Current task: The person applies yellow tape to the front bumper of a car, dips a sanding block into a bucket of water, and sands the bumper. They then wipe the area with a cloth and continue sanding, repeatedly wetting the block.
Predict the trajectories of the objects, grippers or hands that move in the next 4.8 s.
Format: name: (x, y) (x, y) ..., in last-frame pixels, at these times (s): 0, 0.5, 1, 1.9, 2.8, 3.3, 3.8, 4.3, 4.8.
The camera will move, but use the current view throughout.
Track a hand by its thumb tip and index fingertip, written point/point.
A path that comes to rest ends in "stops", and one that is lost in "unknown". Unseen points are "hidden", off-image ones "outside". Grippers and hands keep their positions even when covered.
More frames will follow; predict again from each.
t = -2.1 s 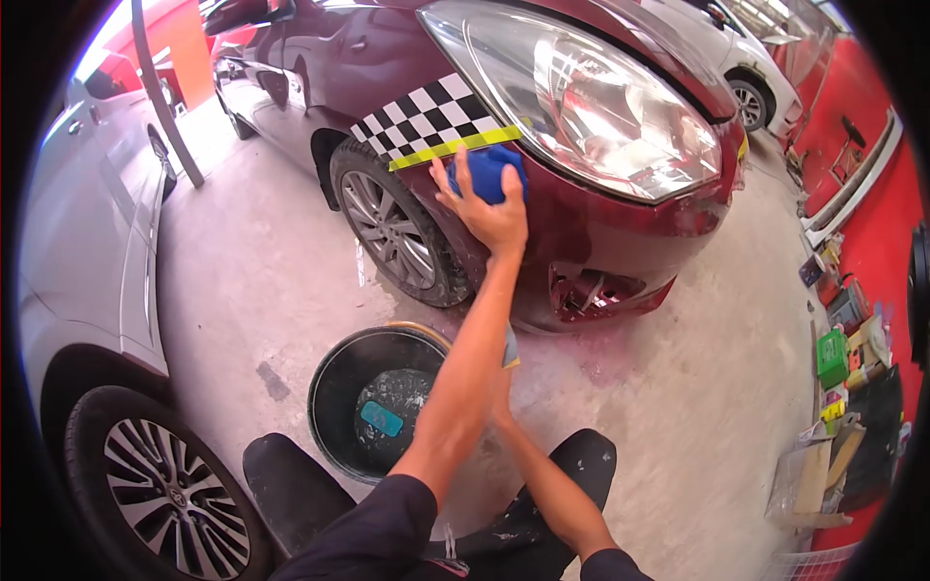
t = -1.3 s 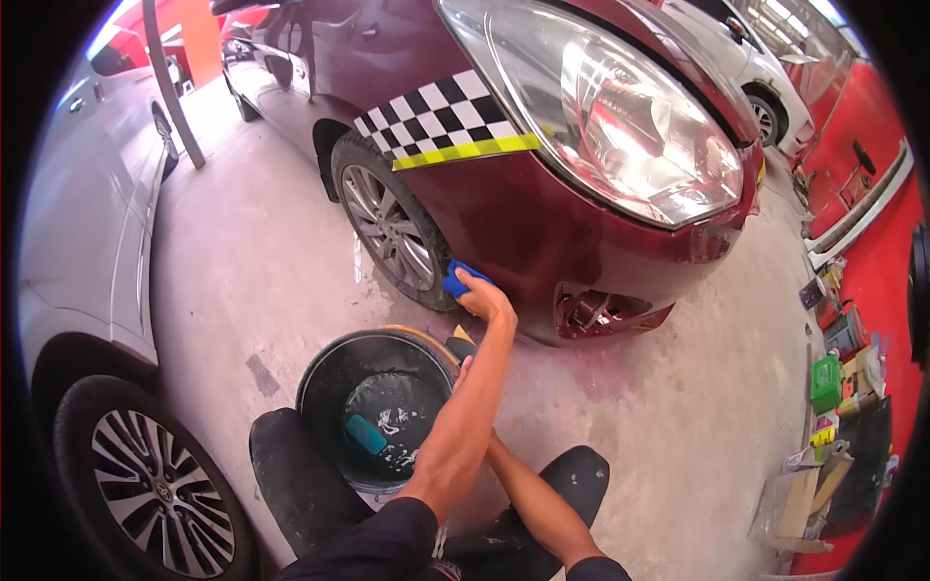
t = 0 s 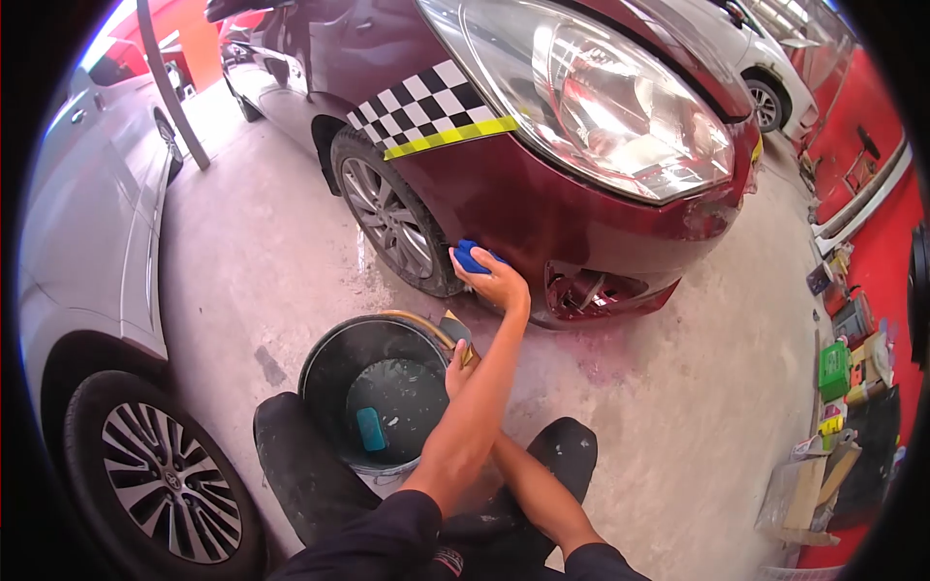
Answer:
blue cloth: (472, 257) (383, 151) (409, 156) (473, 273) (358, 407) stops
grey and yellow sanding block: (456, 334) (456, 332) (461, 344) (455, 339) (398, 377) (383, 358) (552, 221) (496, 194) (535, 219)
left hand: (466, 238)/(443, 242) (384, 144)/(376, 151) (419, 148)/(392, 143) (458, 261)/(461, 256) (361, 334)/(359, 309) (352, 323)/(348, 303) (376, 337)/(375, 322) (383, 352)/(369, 338) (387, 347)/(377, 338)
right hand: (454, 339)/(455, 340) (455, 337)/(451, 340) (453, 339)/(452, 338) (449, 338)/(452, 335) (408, 380)/(408, 376) (391, 367)/(393, 360) (571, 241)/(542, 193) (508, 231)/(502, 174) (527, 241)/(528, 184)

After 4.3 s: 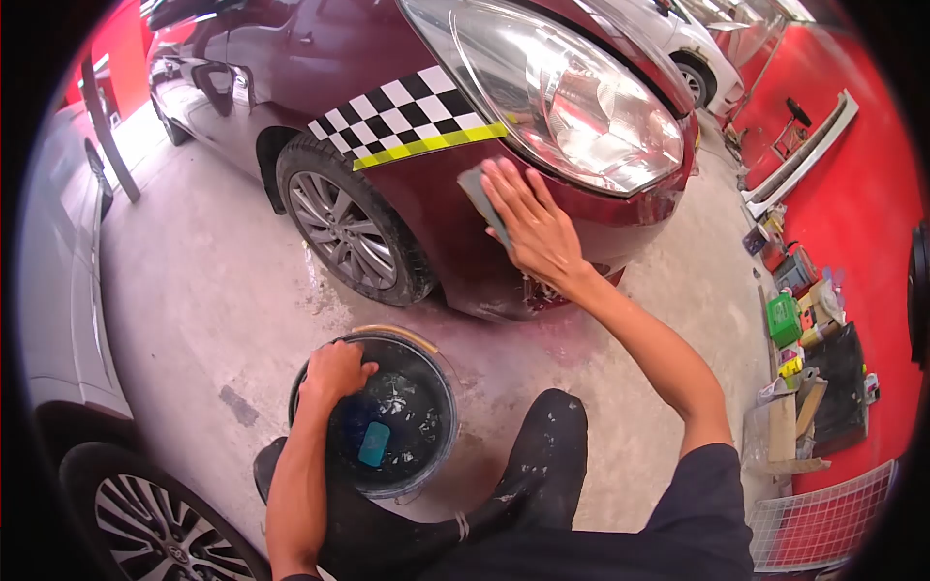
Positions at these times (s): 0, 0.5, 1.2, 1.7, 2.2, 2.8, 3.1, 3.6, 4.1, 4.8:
grey and yellow sanding block: (487, 199) (526, 220) (479, 200) (463, 204) (407, 198) (446, 208) (377, 200) (385, 206) (372, 207) (364, 208)
left hand: (374, 371)/(355, 359) (377, 365)/(361, 357) (379, 366)/(364, 358) (379, 366)/(365, 356) (386, 369)/(370, 359) (386, 377)/(372, 367) (404, 389)/(391, 377) (409, 405)/(399, 388) (408, 408)/(396, 393) (414, 399)/(400, 385)
right hand: (499, 234)/(495, 179) (518, 241)/(519, 187) (483, 222)/(474, 168) (462, 222)/(451, 172) (426, 214)/(413, 166) (450, 222)/(435, 172) (401, 219)/(388, 172) (412, 219)/(381, 176) (400, 214)/(362, 181) (394, 212)/(358, 184)

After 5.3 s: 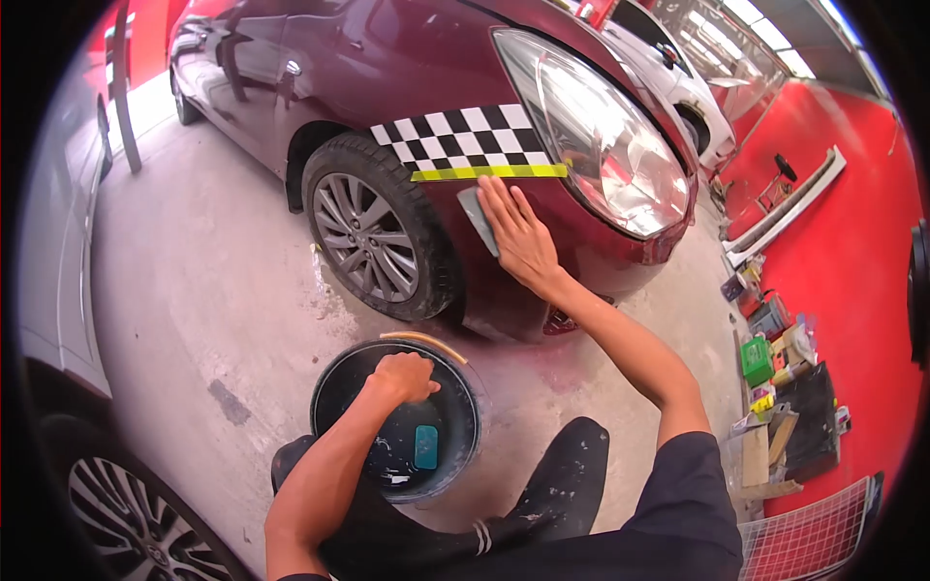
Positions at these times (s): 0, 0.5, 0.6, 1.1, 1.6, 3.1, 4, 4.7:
grey and yellow sanding block: (481, 218) (545, 227) (565, 248) (542, 216) (574, 243) (542, 218) (545, 222) (558, 238)
right hand: (513, 235)/(494, 193) (561, 242)/(559, 199) (564, 256)/(570, 213) (560, 242)/(553, 199) (585, 259)/(575, 215) (565, 242)/(547, 198) (554, 241)/(536, 198) (561, 254)/(556, 208)

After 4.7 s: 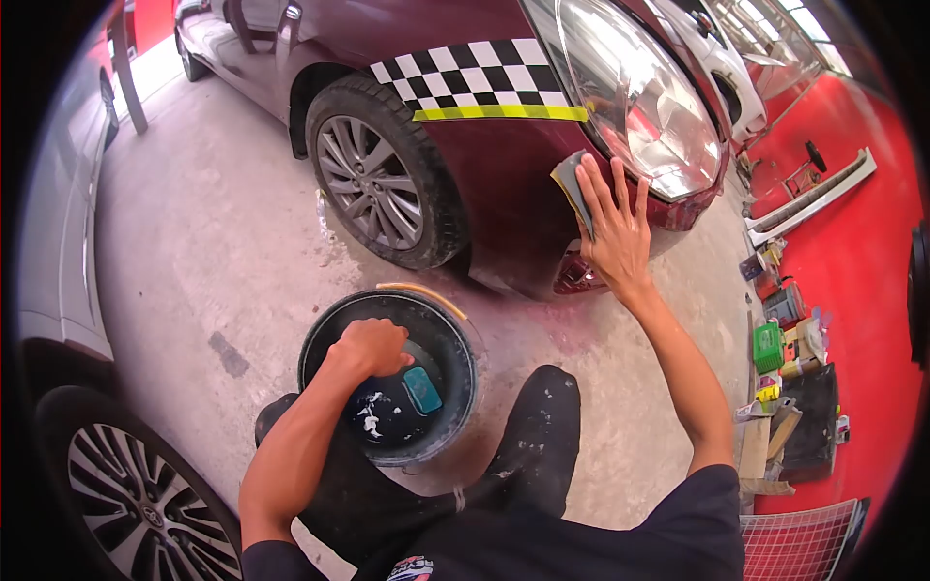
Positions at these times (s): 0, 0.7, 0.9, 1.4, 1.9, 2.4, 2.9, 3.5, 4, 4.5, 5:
grey and yellow sanding block: (574, 189) (584, 193) (566, 171) (571, 182) (526, 151) (438, 200) (427, 317) (403, 349) (567, 174) (551, 169) (573, 160)
left hand: (414, 359)/(401, 340) (418, 357)/(402, 340) (425, 357)/(408, 341) (417, 356)/(402, 338) (414, 351)/(400, 331) (400, 263)/(393, 243) (418, 329)/(423, 323) (405, 355)/(395, 349) (554, 180)/(580, 147) (570, 188)/(553, 137) (593, 189)/(563, 130)
right hand: (576, 208)/(574, 155) (583, 211)/(591, 157) (572, 203)/(574, 148) (577, 205)/(573, 152) (544, 183)/(536, 130) (442, 227)/(437, 200) (453, 312)/(469, 299) (445, 327)/(454, 322) (441, 322)/(448, 316) stops

